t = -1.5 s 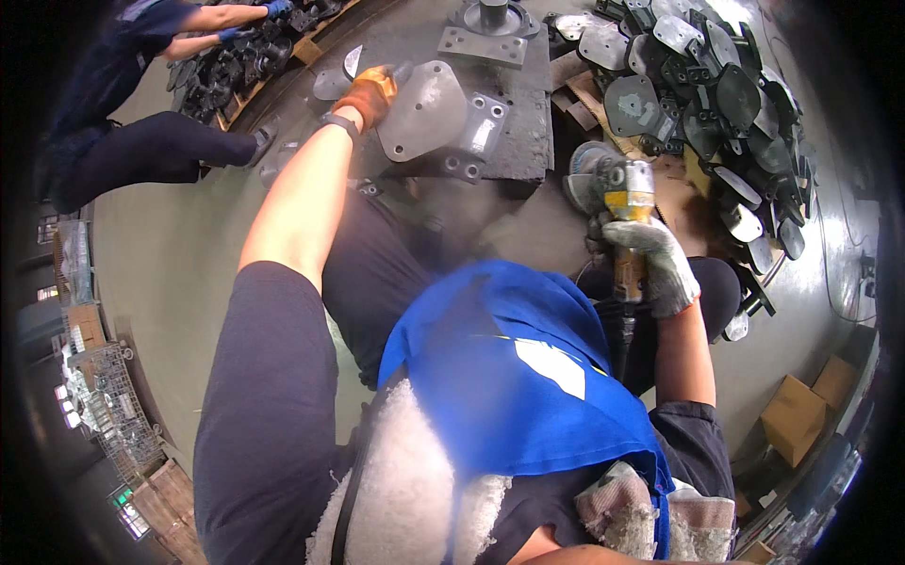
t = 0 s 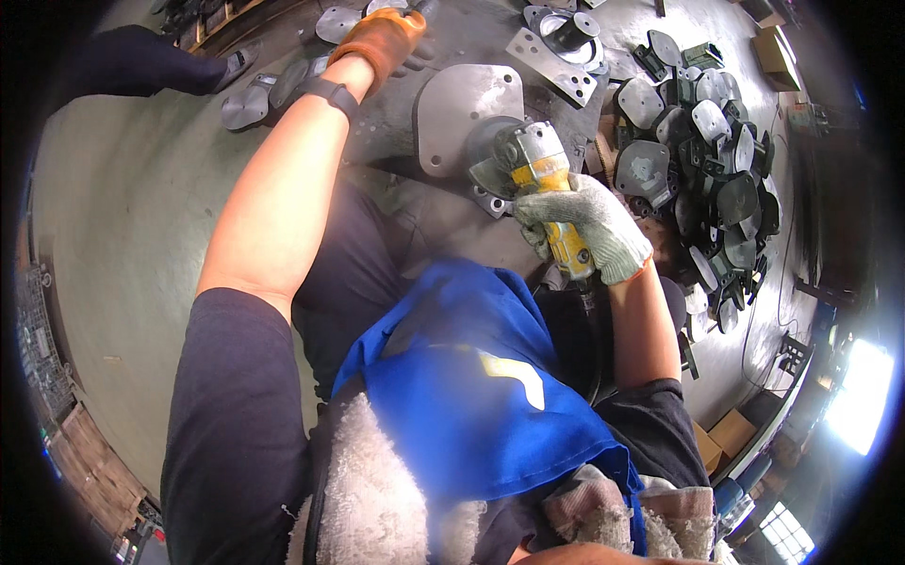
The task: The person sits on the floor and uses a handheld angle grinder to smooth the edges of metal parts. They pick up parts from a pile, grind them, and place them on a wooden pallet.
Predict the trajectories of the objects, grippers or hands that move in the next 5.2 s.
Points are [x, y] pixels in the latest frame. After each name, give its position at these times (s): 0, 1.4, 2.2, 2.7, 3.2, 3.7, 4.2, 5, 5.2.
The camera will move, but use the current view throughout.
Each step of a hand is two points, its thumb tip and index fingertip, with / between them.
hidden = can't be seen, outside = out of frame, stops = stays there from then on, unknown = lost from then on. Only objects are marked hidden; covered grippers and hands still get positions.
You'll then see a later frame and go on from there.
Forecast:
yellow angle grinder: [544, 181] [583, 244] [536, 190] [536, 183] [588, 240] [571, 231] [563, 219] [558, 222] [563, 231]
cast metal bracket with oval plate: [474, 124] [452, 128] [462, 124] [465, 125] [471, 130] [455, 124] stops
left hand: [391, 30]/[390, 28] [405, 42]/[392, 46] [423, 55]/[417, 49] [441, 47]/[433, 48] [411, 44]/[403, 49] [385, 43]/[387, 36] [392, 44]/[391, 35] stops
right hand: [523, 205]/[521, 201] [560, 267]/[555, 256] [512, 223]/[508, 217] [512, 203]/[508, 210] [566, 258]/[562, 248] [548, 245]/[546, 246] [541, 238]/[541, 239] [536, 240]/[537, 239] [538, 248]/[541, 245]

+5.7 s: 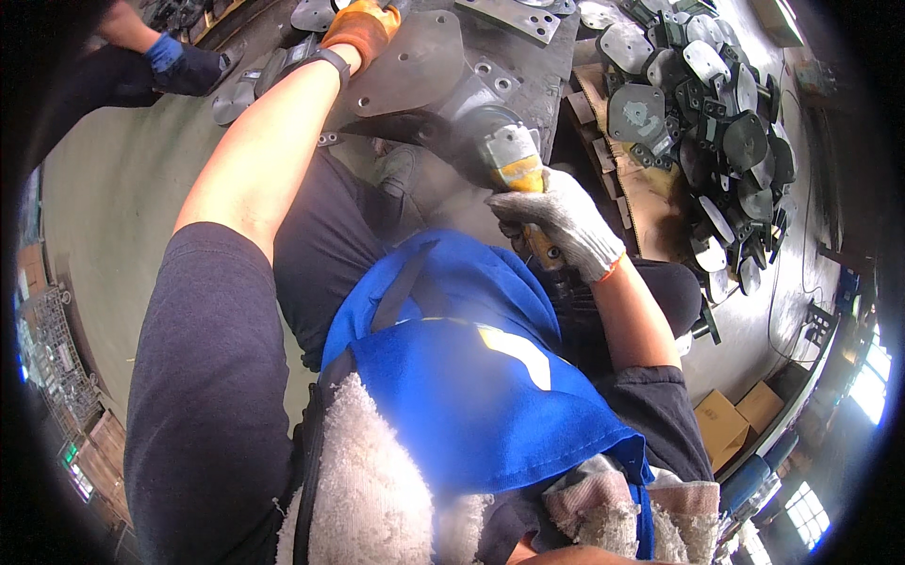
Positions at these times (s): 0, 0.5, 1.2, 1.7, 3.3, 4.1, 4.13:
yellow angle grinder: [520, 178] [514, 176] [528, 162] [526, 174] [538, 155] [542, 177] [544, 179]
cast metal bracket with oval plate: [427, 79] [425, 79] [423, 79] [426, 80] [416, 83] [401, 85] [401, 84]
left hand: [377, 41]/[370, 36] [377, 32]/[368, 30] [363, 23]/[363, 16] [368, 25]/[369, 18] [386, 7]/[366, 15] [369, 12]/[350, 19] [368, 12]/[350, 20]
right hand: [492, 203]/[503, 201] [489, 207]/[499, 205] [502, 183]/[509, 181] [497, 194]/[505, 192] [506, 182]/[512, 181] [511, 199]/[517, 199] [514, 203]/[518, 203]

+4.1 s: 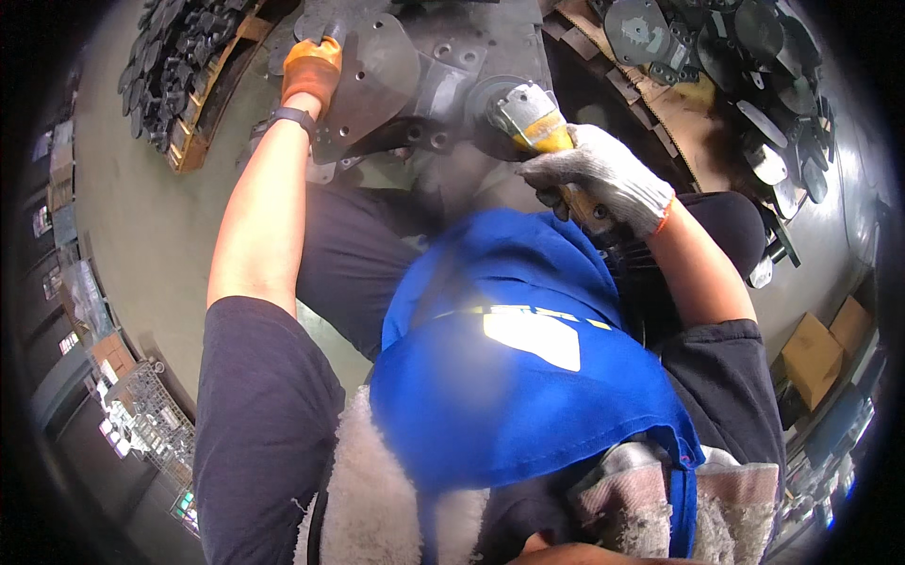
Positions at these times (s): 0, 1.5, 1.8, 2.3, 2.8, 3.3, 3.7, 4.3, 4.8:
yellow angle grinder: [547, 138] [701, 95] [715, 84] [752, 123] [747, 111] [740, 111] [746, 124] [729, 117] [729, 117]
cast metal bracket with oval plate: [392, 88] hidden [405, 77] [443, 84] [443, 84] [443, 84] [443, 84] [435, 89] [421, 82]
left hand: [327, 37]/[317, 49] [389, 27]/[346, 28] [498, 79]/[482, 66] [343, 13]/[316, 19] [329, 20]/[314, 24] [386, 41]/[369, 27] [311, 38]/[321, 47] [385, 59]/[358, 44] [355, 17]/[348, 20]
right hand: [523, 175]/[531, 171] [698, 74]/[666, 61] [719, 64]/[685, 48] [770, 110]/[746, 89] [766, 104]/[740, 80] [750, 102]/[722, 80] [743, 94]/[718, 73] [735, 103]/[709, 82] [742, 110]/[711, 85]

